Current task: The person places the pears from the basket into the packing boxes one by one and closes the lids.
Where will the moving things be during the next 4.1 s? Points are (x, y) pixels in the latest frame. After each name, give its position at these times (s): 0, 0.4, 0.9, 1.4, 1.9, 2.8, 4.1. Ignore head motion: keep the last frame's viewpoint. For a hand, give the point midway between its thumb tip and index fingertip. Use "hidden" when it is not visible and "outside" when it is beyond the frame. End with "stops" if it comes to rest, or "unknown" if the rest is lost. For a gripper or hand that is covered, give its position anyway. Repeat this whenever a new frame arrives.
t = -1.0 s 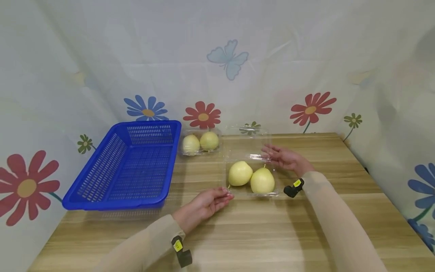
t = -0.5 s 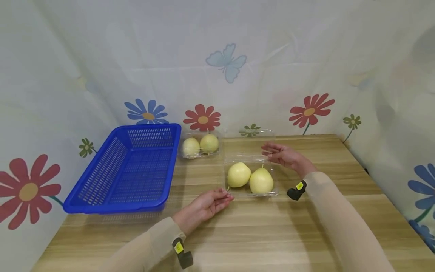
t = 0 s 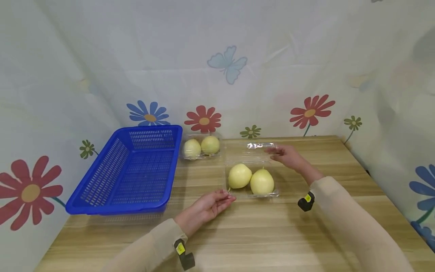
left hand: (224, 192) (225, 191) (218, 187) (220, 185) (225, 189) (223, 187) (230, 184)
right hand: (262, 153) (267, 162) (268, 168) (270, 170) (270, 171) (270, 171) (278, 182)

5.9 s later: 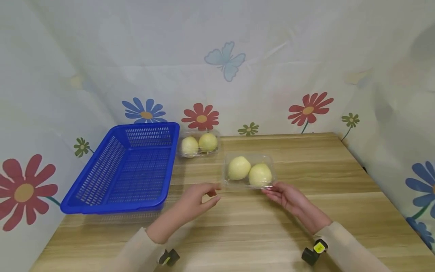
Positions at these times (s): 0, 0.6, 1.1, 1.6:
clear plastic box with two pears: (249, 172) (251, 160) (249, 150) (246, 146)
left hand: (216, 192) (206, 195) (202, 195) (201, 195)
right hand: (264, 184) (263, 170) (261, 160) (260, 154)

